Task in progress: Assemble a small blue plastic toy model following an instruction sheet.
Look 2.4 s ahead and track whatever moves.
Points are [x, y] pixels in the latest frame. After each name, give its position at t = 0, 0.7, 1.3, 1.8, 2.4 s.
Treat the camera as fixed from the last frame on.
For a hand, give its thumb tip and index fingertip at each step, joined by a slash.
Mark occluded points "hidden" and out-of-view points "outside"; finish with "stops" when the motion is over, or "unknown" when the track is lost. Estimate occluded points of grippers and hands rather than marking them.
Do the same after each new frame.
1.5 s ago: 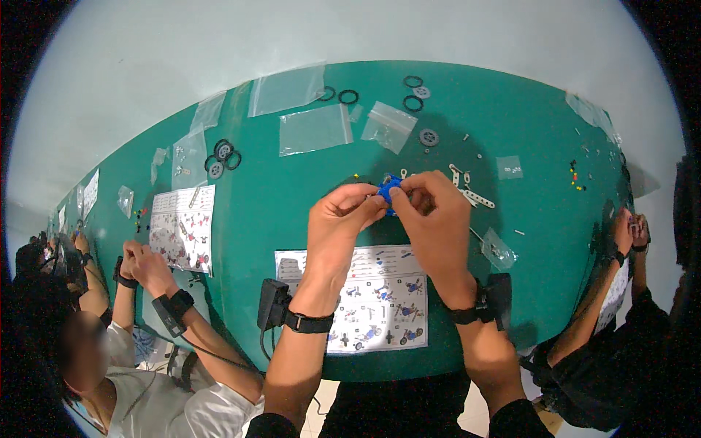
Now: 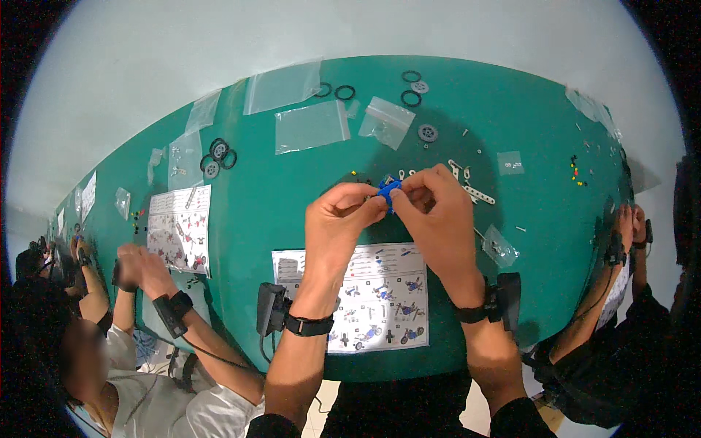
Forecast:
small blue plastic cover piece: [390, 194] [393, 194] [397, 201] [423, 231] [418, 239]
left hand: [380, 199]/[378, 191] [379, 202]/[377, 190] [375, 208]/[371, 192] [376, 216]/[368, 199] [374, 216]/[366, 200]
right hand: [397, 194]/[407, 193] [399, 196]/[410, 195] [402, 201]/[412, 196] [414, 215]/[410, 213] [385, 222]/[382, 194]

